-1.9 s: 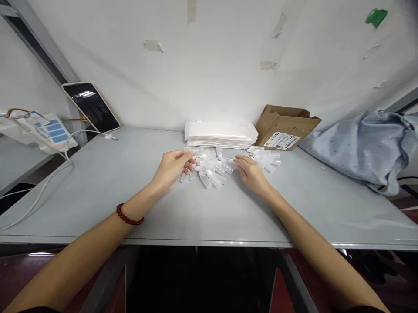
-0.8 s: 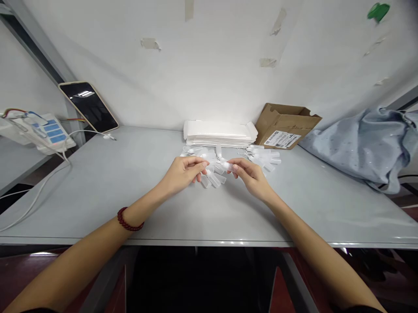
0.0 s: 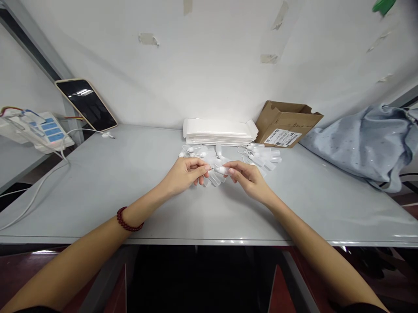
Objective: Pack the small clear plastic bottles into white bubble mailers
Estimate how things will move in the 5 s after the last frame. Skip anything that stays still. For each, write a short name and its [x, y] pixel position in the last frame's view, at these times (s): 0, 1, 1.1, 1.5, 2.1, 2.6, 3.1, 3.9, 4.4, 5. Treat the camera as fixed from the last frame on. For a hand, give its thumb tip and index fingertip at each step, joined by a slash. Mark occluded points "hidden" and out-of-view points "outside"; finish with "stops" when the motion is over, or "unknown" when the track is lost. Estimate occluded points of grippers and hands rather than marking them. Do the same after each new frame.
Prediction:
left hand: [212, 166]/[209, 176] [212, 168]/[209, 177] [213, 169]/[209, 178] [213, 173]/[210, 179] [211, 177]/[209, 184] [210, 169]/[209, 180] [210, 176]/[210, 179] [211, 178]/[209, 183] [210, 179]/[209, 183] [210, 168]/[211, 178]
right hand: [229, 169]/[222, 170] [228, 170]/[222, 171] [228, 170]/[222, 171] [227, 172]/[221, 172] [226, 175]/[220, 175] [227, 173]/[221, 172] [225, 174]/[219, 174] [224, 176]/[218, 177] [224, 177]/[218, 177] [228, 173]/[222, 171]

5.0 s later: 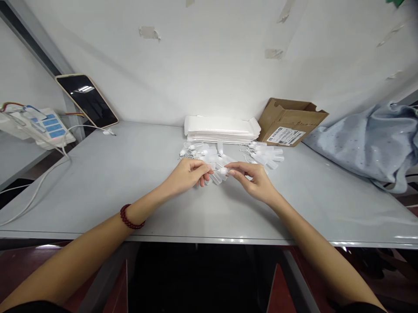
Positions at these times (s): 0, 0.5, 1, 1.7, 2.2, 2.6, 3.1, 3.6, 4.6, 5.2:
small clear bottle with white cap: [228, 171] [227, 174] [226, 174] [241, 161] stops
small clear bottle with white cap: hidden hidden hidden hidden hidden [265, 168] [267, 173] [238, 172] [232, 179] [232, 180]
left hand: [211, 167]/[213, 177] [214, 173]/[211, 182] [214, 173]/[210, 182] [212, 165]/[211, 172] [212, 166]/[212, 172] [212, 167]/[212, 172] [213, 168]/[213, 172] [216, 168]/[217, 170] [216, 173]/[216, 179] [215, 175]/[218, 182]
right hand: [230, 171]/[223, 170] [227, 174]/[221, 173] [226, 173]/[220, 173] [240, 158]/[236, 156] [255, 165]/[255, 161] [260, 170]/[261, 169] [268, 178]/[264, 173] [234, 177]/[231, 176] [230, 183]/[227, 187] [231, 183]/[223, 185]

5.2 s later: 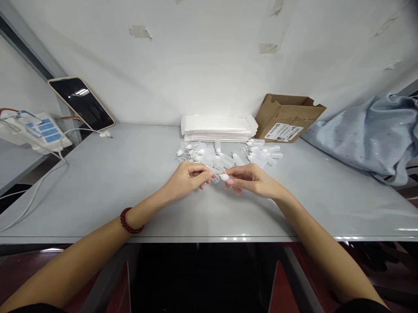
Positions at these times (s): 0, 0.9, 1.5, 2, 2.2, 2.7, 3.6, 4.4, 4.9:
left hand: [212, 174]/[215, 181] [212, 174]/[215, 183] [213, 176]/[212, 185] [213, 179]/[213, 187] [213, 178]/[213, 188] [213, 180]/[213, 189] [214, 176]/[212, 184] stops

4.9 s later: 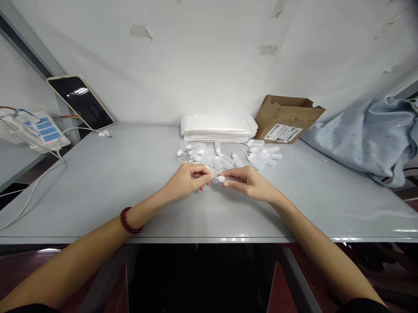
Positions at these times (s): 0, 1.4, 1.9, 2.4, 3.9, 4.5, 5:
small clear bottle with white cap: [225, 179] [223, 176] [236, 155] [231, 154] hidden hidden hidden
small clear bottle with white cap: hidden hidden hidden [251, 157] [234, 171] [234, 171] [231, 174]
left hand: [214, 177]/[212, 185] [214, 172]/[211, 178] [212, 168]/[213, 167] [210, 169]/[213, 168] [210, 166]/[211, 164] [212, 167]/[209, 174] [212, 168]/[209, 176]
right hand: [221, 184]/[215, 182] [221, 181]/[216, 181] [234, 156]/[233, 155] [247, 154]/[244, 152] [228, 171]/[227, 168] [228, 172]/[227, 170] [226, 176]/[224, 173]

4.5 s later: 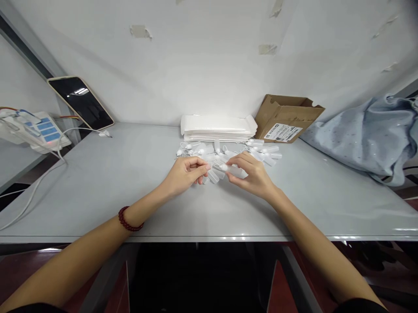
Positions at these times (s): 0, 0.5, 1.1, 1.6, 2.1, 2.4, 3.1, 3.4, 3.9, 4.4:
right hand: [227, 172]/[227, 169] [226, 175]/[223, 172] [226, 175]/[224, 172] [226, 175]/[223, 172] [226, 174]/[222, 171] [225, 175]/[222, 173] [223, 174]/[222, 171] [225, 173]/[223, 170] [223, 176]/[221, 173] [223, 177]/[219, 175]

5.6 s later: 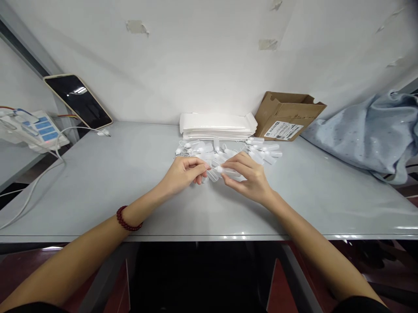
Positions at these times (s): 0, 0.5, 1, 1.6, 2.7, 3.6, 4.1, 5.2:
small clear bottle with white cap: [229, 172] [228, 177] [229, 175] [235, 156] [235, 157] hidden hidden hidden
small clear bottle with white cap: hidden hidden hidden hidden [253, 156] [234, 163] [228, 170] [227, 171]
right hand: [223, 173]/[219, 171] [222, 178]/[218, 177] [223, 177]/[219, 174] [235, 156]/[234, 157] [250, 160]/[251, 159] [235, 161]/[230, 168] [227, 168]/[223, 169] [226, 169]/[222, 172]

